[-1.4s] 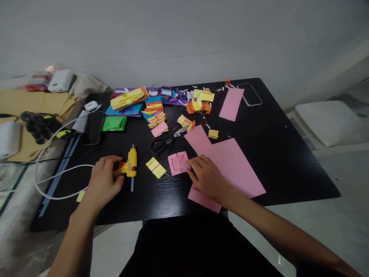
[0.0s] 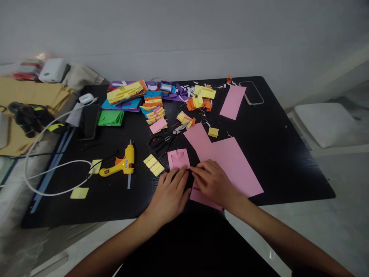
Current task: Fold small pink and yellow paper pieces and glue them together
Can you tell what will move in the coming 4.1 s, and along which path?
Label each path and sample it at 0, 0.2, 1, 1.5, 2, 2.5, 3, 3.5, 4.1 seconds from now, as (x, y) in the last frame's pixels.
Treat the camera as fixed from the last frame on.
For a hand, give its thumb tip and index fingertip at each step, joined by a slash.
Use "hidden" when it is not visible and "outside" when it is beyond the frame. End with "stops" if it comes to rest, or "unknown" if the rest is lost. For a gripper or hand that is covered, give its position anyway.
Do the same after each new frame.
folded yellow and pink paper strip: (153, 165) (153, 165) (153, 165) (153, 165) (156, 166) (156, 172) (159, 169) (171, 154) (152, 157)
left hand: (189, 188)/(190, 172) (189, 188)/(189, 172) (174, 167)/(178, 153) (173, 166)/(178, 153) (160, 173)/(155, 160) (159, 178)/(158, 164) (157, 176)/(158, 176) (163, 161)/(165, 158) (139, 155)/(139, 155)
right hand: (195, 172)/(189, 169) (192, 159)/(187, 153) (184, 166)/(183, 151) (185, 165)/(182, 154) (189, 148)/(195, 154) (188, 142)/(188, 145) (185, 148)/(185, 149) (183, 154)/(180, 150) (177, 156)/(172, 141)

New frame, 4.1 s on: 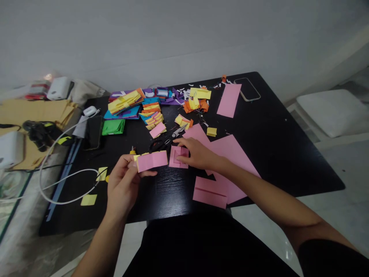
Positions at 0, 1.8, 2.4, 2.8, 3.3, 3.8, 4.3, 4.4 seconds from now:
folded pink paper square: (179, 157) (133, 128) (168, 142) (180, 153) (182, 156) (180, 157) (181, 154) (183, 152)
folded yellow and pink paper strip: (152, 161) (161, 172) stops
left hand: (140, 160)/(140, 160) (136, 127)/(134, 126) (161, 143)/(158, 150) (178, 157)/(176, 161) (186, 165)/(183, 168) (184, 164)/(181, 169) (177, 166)/(178, 166) (155, 165)/(159, 162)
right hand: (178, 158)/(172, 144) (207, 123)/(203, 128) (186, 155)/(188, 128) (184, 147)/(184, 148) (183, 149)/(185, 149) (189, 149)/(187, 146) (180, 150)/(182, 148) (180, 148)/(182, 145)

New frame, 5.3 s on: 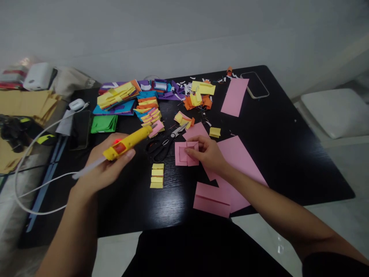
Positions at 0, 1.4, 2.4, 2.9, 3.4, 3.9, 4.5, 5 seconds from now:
yellow hot glue gun: (124, 145) (150, 152) (151, 156) (154, 159) (159, 162) (117, 167) (121, 168) (121, 168)
folded pink paper square: (186, 154) (186, 155) (190, 148) (190, 146) (190, 146) (189, 147) (185, 154) (185, 155)
folded yellow and pink paper strip: (157, 175) (157, 175) (157, 175) (157, 175) (157, 175) (157, 175) (159, 176) (165, 172)
left hand: (133, 152)/(133, 146) (155, 156)/(147, 162) (156, 160)/(150, 164) (159, 163)/(150, 167) (164, 167)/(158, 169) (109, 175)/(111, 165) (159, 173)/(153, 174) (159, 169)/(154, 172)
right hand: (185, 151)/(186, 144) (185, 152)/(184, 145) (189, 144)/(191, 138) (190, 142)/(191, 137) (189, 143)/(191, 137) (190, 144)/(191, 137) (187, 152)/(187, 145) (185, 154)/(186, 146)

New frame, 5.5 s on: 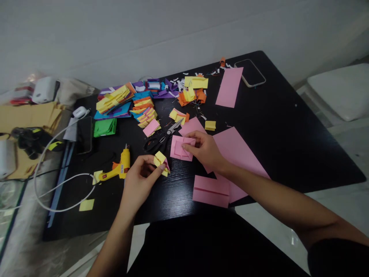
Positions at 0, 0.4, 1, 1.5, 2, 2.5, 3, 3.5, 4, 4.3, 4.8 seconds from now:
folded pink paper square: (182, 148) (181, 153) (181, 155) (182, 156) (183, 158) (183, 157) (183, 160) (182, 168) (172, 169) (170, 170) (173, 172)
folded yellow and pink paper strip: (162, 163) (163, 159) (168, 156) (170, 155) (171, 155) (170, 154) (171, 157) (170, 160) (168, 162) (165, 162) (164, 162)
left hand: (164, 165)/(159, 161) (163, 160)/(157, 153) (170, 159)/(162, 152) (173, 159)/(165, 152) (174, 158)/(166, 152) (177, 159)/(164, 153) (179, 162)/(164, 155) (176, 166)/(166, 152) (168, 168)/(166, 166) (166, 169)/(164, 163) (165, 167)/(163, 159)
right hand: (183, 146)/(183, 139) (181, 150)/(182, 146) (181, 152)/(181, 148) (180, 153)/(180, 149) (179, 155)/(179, 150) (178, 157)/(176, 149) (177, 158)/(174, 152) (174, 159)/(175, 154) (173, 166)/(174, 158) (173, 166)/(175, 162) (174, 164)/(172, 154)

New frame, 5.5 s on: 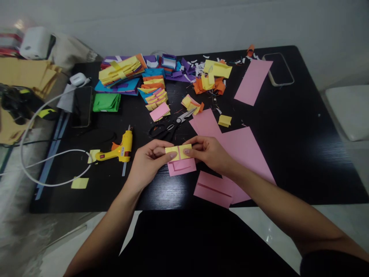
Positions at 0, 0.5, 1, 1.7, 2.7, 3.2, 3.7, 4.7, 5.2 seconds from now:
left hand: (177, 154)/(174, 147) (176, 150)/(174, 152) (176, 153)/(175, 151) (175, 160)/(177, 154) (176, 154)/(179, 156) (178, 155)/(179, 158) stops
right hand: (182, 153)/(183, 147) (182, 153)/(186, 146) (181, 156)/(184, 149) (188, 155)/(182, 149) (184, 150)/(183, 141) (186, 149)/(183, 141) (184, 156)/(176, 153) stops

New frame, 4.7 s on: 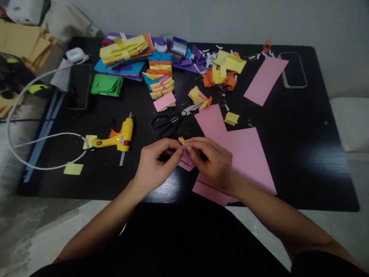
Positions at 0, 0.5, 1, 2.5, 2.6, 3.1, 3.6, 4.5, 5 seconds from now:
folded pink paper square: (186, 161) (185, 162) (185, 160) (182, 159) (181, 159) (179, 160) (177, 160) (174, 154) (173, 153)
folded yellow and pink paper strip: (183, 142) (183, 143) (184, 142) (183, 143) (183, 144) (186, 147) (187, 151) (185, 157) (186, 156)
left hand: (184, 150)/(184, 151) (183, 151)/(184, 154) (182, 151)/(182, 154) (185, 145)/(184, 146) (184, 144)/(182, 148) (184, 147)/(182, 150) (184, 149)/(184, 149) (175, 142)/(175, 147) (173, 139)/(172, 146)
right hand: (190, 150)/(182, 147) (188, 153)/(181, 149) (191, 149)/(186, 147) (190, 151)/(185, 149) (189, 155)/(182, 152) (185, 156)/(184, 135) (183, 158)/(183, 144) (190, 157)/(188, 156) (193, 156)/(192, 155)

